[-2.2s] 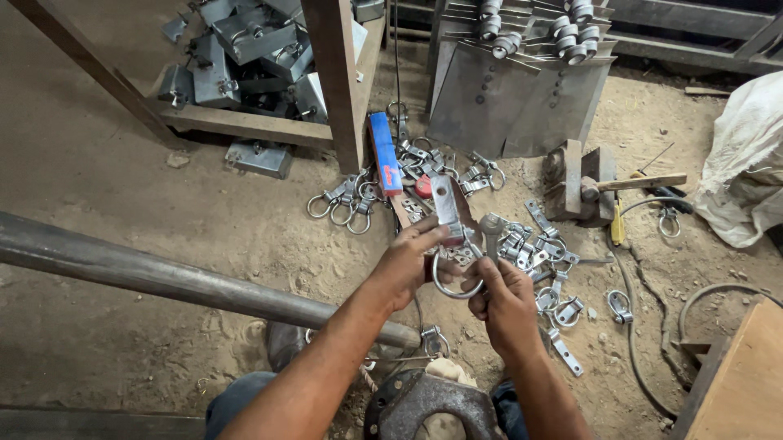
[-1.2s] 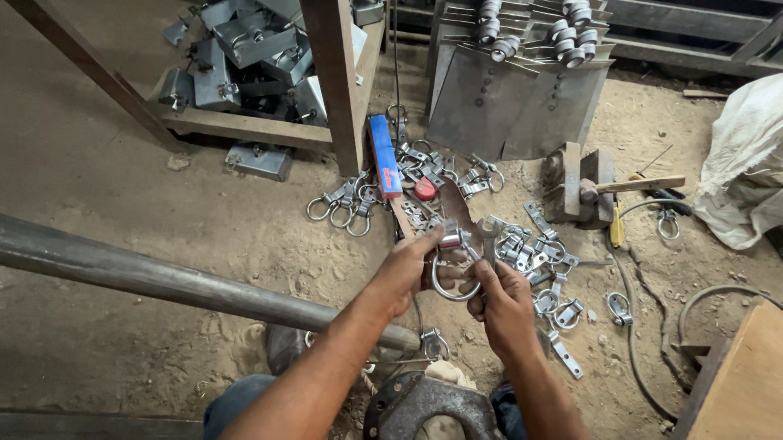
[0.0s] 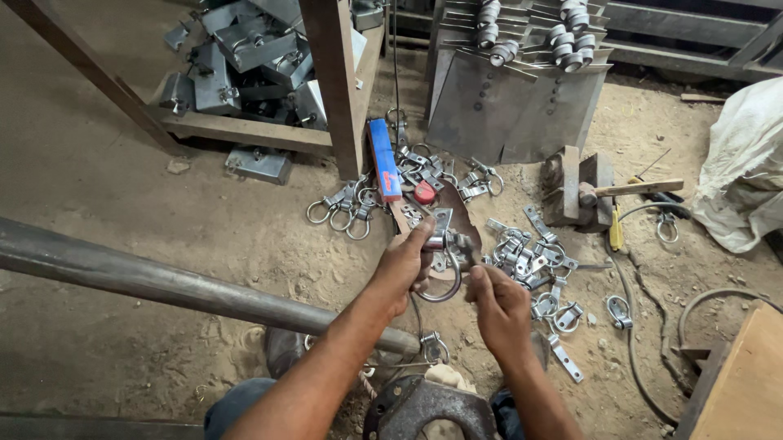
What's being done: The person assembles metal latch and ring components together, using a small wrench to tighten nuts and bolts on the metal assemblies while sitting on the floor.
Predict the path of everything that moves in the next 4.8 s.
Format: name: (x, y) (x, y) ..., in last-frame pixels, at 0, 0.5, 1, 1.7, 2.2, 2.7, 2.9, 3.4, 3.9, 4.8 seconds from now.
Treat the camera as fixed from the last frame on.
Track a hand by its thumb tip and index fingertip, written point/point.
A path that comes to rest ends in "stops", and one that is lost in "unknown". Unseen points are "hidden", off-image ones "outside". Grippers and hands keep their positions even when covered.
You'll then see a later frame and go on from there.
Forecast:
small open-ended steel wrench: (475, 263) (469, 279) (442, 279) (484, 270) (495, 263) (502, 262) (504, 262) (490, 266) (497, 266) (483, 275)
steel ring with hinged latch plate: (438, 253) (436, 263) (434, 259) (440, 246) (446, 249) (459, 253) (457, 253) (438, 245) (444, 254) (435, 254)
left hand: (428, 221)/(430, 245) (434, 227)/(428, 256) (414, 225)/(418, 255) (437, 234)/(440, 229) (435, 222)/(446, 227) (431, 253)/(452, 235) (440, 262)/(451, 221) (418, 215)/(441, 236) (415, 211)/(439, 229) (413, 221)/(434, 243)
right hand: (476, 266)/(465, 286) (458, 286)/(462, 273) (439, 282)/(435, 302) (467, 274)/(456, 286) (477, 270)/(465, 278) (487, 264)/(483, 278) (488, 265)/(481, 279) (470, 274)/(455, 280) (479, 272)/(464, 278) (462, 277)/(450, 283)

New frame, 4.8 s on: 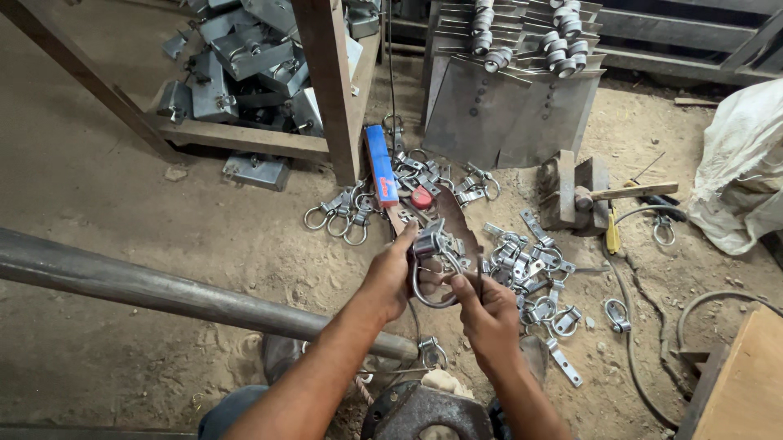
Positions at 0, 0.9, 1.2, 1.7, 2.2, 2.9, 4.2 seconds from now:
small open-ended steel wrench: (480, 277) (454, 281) (434, 281) (468, 276) (471, 268) (490, 268) (509, 280)
steel ring with hinged latch plate: (432, 257) (435, 264) (431, 261) (436, 258) (450, 268) (439, 259) (429, 249)
left hand: (410, 225)/(431, 246) (425, 231)/(429, 262) (412, 232)/(414, 259) (430, 227)/(436, 252) (433, 277)/(462, 264) (427, 224)/(443, 255) (426, 224)/(435, 240)
right hand: (459, 280)/(447, 285) (449, 279)/(442, 295) (438, 283)/(423, 309) (450, 282)/(436, 293) (485, 269)/(473, 286) (472, 274)/(459, 290) (499, 293)/(486, 296)

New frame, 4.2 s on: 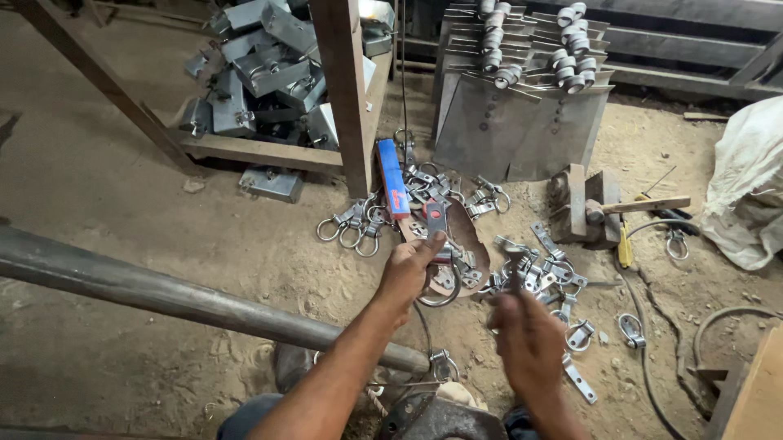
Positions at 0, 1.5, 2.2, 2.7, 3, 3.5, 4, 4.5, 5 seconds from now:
small open-ended steel wrench: (519, 291) (505, 264) (497, 259) (505, 261) (511, 262) (500, 272) (505, 275) (496, 271) (490, 268)
steel ring with hinged latch plate: (439, 260) (460, 275) (445, 265) (457, 276) (460, 278) (441, 271) (456, 281) (456, 292) (442, 286)
left hand: (436, 236)/(445, 252) (440, 288)/(475, 273) (435, 242)/(446, 243) (449, 248)/(460, 252) (447, 293)/(467, 252) (428, 235)/(450, 249) (465, 292)/(463, 275) (457, 308)/(463, 288) (437, 273)/(447, 242)
right hand: (510, 304)/(496, 307) (504, 283)/(485, 289) (489, 281)/(472, 293) (497, 282)/(478, 290) (495, 282)/(482, 292) (479, 292)/(467, 286) (480, 292)/(470, 285) (478, 291)/(468, 290) (485, 288)/(467, 293)

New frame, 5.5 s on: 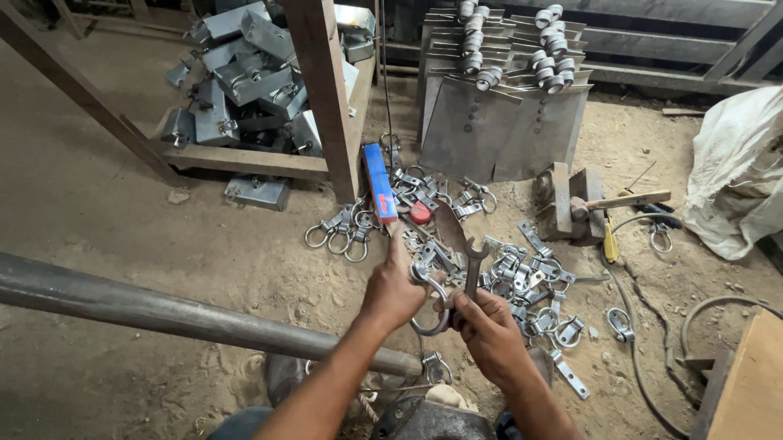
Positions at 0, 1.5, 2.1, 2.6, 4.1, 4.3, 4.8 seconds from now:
small open-ended steel wrench: (472, 274) (489, 271) (467, 287) (450, 285) (469, 278) (492, 287) (485, 273)
steel ring with hinged latch plate: (427, 288) (440, 266) (427, 268) (420, 267) (432, 279) (441, 280) (440, 277)
left hand: (438, 277)/(395, 223) (433, 255)/(437, 241) (408, 239)/(428, 263) (402, 239)/(420, 256) (436, 278)/(439, 278) (442, 281)/(446, 279) (440, 264)/(445, 267)
right hand: (461, 297)/(443, 301) (471, 289)/(456, 290) (468, 292)/(465, 299) (453, 300)/(459, 300) (477, 296)/(473, 299) (485, 294)/(483, 301) (482, 287)/(466, 295)

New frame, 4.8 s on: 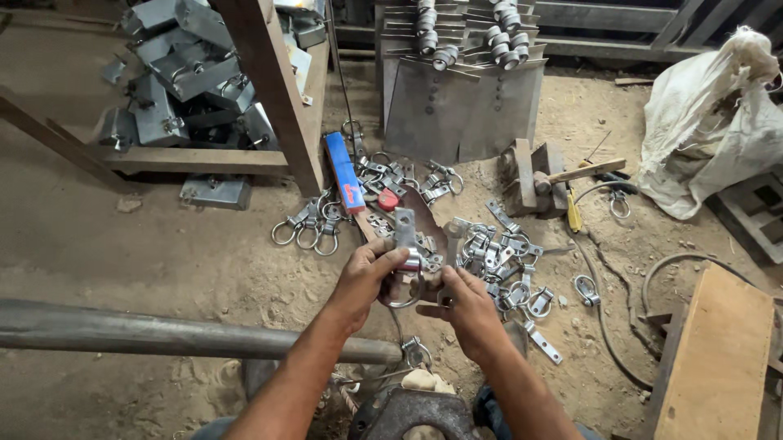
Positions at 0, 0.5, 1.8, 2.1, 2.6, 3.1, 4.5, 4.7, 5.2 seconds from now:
small open-ended steel wrench: (451, 254) (455, 252) (448, 252) (452, 252) (447, 254) (452, 258) (460, 270) (456, 272) (500, 293)
steel ring with hinged latch plate: (406, 263) (412, 274) (409, 269) (414, 261) (412, 279) (423, 279) (546, 312) stops
left hand: (404, 251)/(410, 253) (400, 283)/(412, 270) (394, 239)/(407, 256) (404, 268)/(414, 245) (400, 275)/(409, 274) (405, 265)/(408, 257) (285, 233)/(283, 221) (306, 217)/(301, 205) (316, 257)/(314, 246)
right hand: (450, 269)/(435, 278) (451, 269)/(438, 280) (440, 271)/(428, 280) (443, 270)/(429, 275) (439, 272)/(424, 281) (444, 271)/(433, 275) (470, 253)/(459, 257) (467, 254)/(455, 258) (499, 295)/(484, 298)

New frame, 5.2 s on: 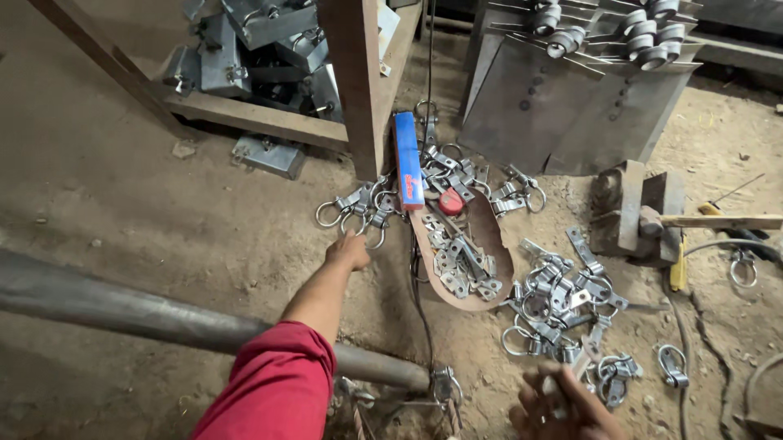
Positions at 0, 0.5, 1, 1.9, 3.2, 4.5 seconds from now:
small open-ended steel wrench: (573, 373) (601, 397) (626, 418) (549, 325) (529, 340) (533, 348)
steel ring with hinged latch plate: (356, 218) (356, 218) (347, 236) (521, 328) (478, 369) hidden
left hand: (359, 256)/(360, 243) (365, 270)/(359, 241) (359, 268)/(362, 258) (464, 307)/(481, 303) (449, 308)/(471, 336) (407, 383)/(411, 375)
right hand: (571, 375)/(550, 371) (560, 376)/(546, 371) (563, 377)/(552, 369) (528, 334)/(516, 330) (512, 361)/(501, 353) (535, 382)/(519, 366)

